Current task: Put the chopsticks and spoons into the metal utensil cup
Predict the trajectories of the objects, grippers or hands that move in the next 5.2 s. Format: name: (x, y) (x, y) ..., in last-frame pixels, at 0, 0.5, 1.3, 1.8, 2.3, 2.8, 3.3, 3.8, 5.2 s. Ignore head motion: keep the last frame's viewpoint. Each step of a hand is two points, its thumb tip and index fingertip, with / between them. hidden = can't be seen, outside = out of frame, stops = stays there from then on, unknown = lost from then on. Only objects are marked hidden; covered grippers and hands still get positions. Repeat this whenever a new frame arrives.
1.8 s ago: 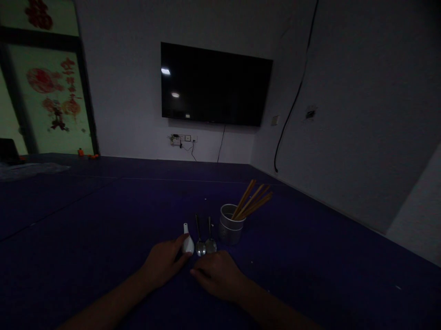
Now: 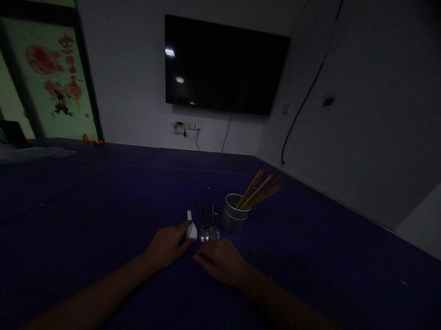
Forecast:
white ceramic soup spoon: (192, 227) (192, 227) (192, 227) (192, 227) (192, 228) (188, 230) (186, 231) (188, 226) (244, 207)
left hand: (192, 238)/(192, 223) (193, 238)/(192, 223) (193, 238)/(192, 223) (192, 238)/(192, 223) (192, 238)/(192, 223) (195, 239)/(189, 229) (194, 240)/(192, 229) (193, 239)/(193, 224) (196, 245)/(201, 243)
right hand: (196, 259)/(198, 261) (196, 259)/(198, 261) (195, 259)/(196, 260) (195, 260)/(196, 259) (195, 259)/(197, 259) (195, 259)/(198, 260) (196, 259)/(198, 260) (199, 249)/(199, 253) (249, 203)/(242, 206)

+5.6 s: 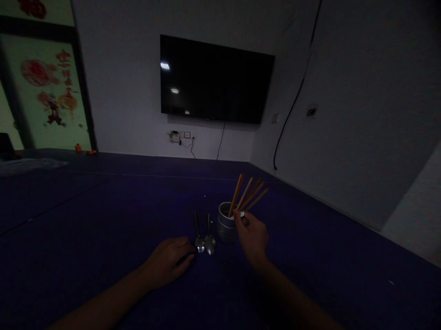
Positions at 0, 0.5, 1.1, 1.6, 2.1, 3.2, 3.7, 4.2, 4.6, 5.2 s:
left hand: (192, 256)/(194, 258) (193, 257)/(193, 259) (193, 257)/(194, 260) (191, 256)/(193, 259) (193, 255)/(194, 257) (193, 255)/(195, 253) (192, 255)/(197, 248) (193, 256)/(196, 248) (193, 256)/(196, 249) (192, 256)/(193, 253)
right hand: (235, 211)/(236, 224) (234, 211)/(234, 217) (228, 223)/(226, 221) (199, 248)/(199, 239) (200, 249)/(202, 245) (199, 247)/(201, 246) (198, 251)/(200, 248) stops

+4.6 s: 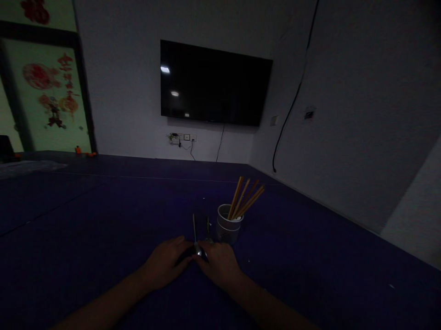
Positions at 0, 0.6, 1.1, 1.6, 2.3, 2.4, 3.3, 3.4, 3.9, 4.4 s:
long metal spoon: (195, 238) (195, 239) (195, 239) (193, 240) (190, 240) (190, 240) (185, 228) (182, 226) (173, 229) (176, 238)
left hand: (192, 259)/(195, 252) (190, 259)/(192, 257) (190, 259)/(192, 256) (189, 259)/(192, 256) (189, 260)/(192, 257) (187, 261)/(192, 257) (190, 252)/(193, 228) (188, 249)/(191, 226) (177, 238)/(184, 233) (181, 246)/(183, 247)
right hand: (196, 255)/(197, 251) (196, 255)/(197, 253) (196, 255)/(197, 252) (197, 255)/(194, 251) (193, 260)/(191, 254) (192, 261)/(191, 258) (200, 245)/(197, 252) (200, 246)/(197, 252) (198, 249)/(195, 253) (198, 251)/(196, 255)

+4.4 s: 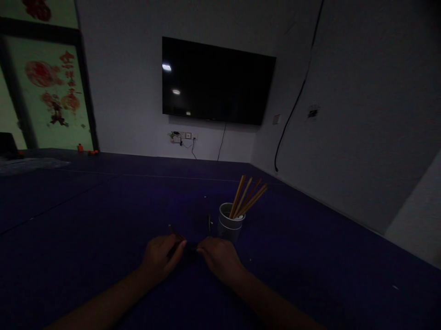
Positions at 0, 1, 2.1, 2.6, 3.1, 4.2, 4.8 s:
long metal spoon: (178, 237) (188, 245) (196, 256) (196, 258) (196, 263) stops
left hand: (183, 244)/(185, 245) (188, 250)/(189, 252) (192, 259)/(193, 256) (192, 259)/(193, 258) (192, 264)/(192, 263) stops
right hand: (200, 249)/(198, 253) (195, 256)/(194, 255) (197, 257)/(195, 259) (197, 257)/(195, 259) (199, 259)/(198, 262) stops

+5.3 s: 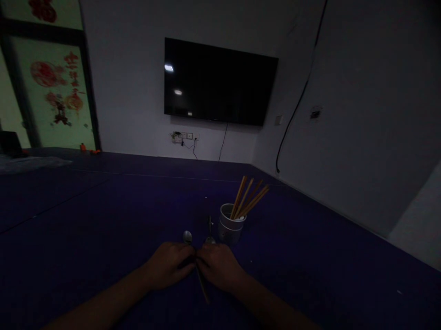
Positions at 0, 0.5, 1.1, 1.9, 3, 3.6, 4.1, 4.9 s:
long metal spoon: (196, 264) (196, 264) (197, 265) (196, 265) (197, 264) (197, 263) (197, 254) (261, 226)
left hand: (192, 266)/(193, 262) (193, 266)/(193, 263) (193, 267)/(193, 263) (193, 266)/(193, 263) (193, 267)/(193, 264) (193, 265)/(193, 262) (191, 251)/(193, 249) (190, 250)/(196, 237)
right hand: (198, 261)/(198, 264) (198, 261)/(198, 264) (199, 260)/(198, 264) (199, 261)/(198, 263) (199, 261)/(198, 264) (198, 261)/(198, 265) (197, 257)/(191, 242) (259, 223)/(246, 223)

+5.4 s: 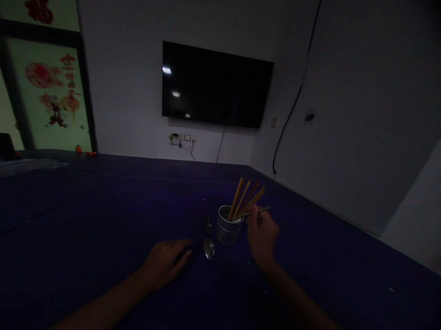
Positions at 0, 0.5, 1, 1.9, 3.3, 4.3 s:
shorter metal spoon: (209, 241) (209, 241) (209, 241) (208, 240) (194, 261) (231, 218)
left hand: (189, 254)/(194, 245) (189, 255)/(194, 249) (190, 256)/(194, 252) (191, 256)/(193, 256) (188, 257)/(194, 250) (190, 258)/(195, 257)
right hand: (253, 207)/(246, 214) (242, 211)/(240, 214) (261, 212)/(282, 201) (202, 250)/(210, 251) (193, 270)/(190, 252) (232, 220)/(227, 219)

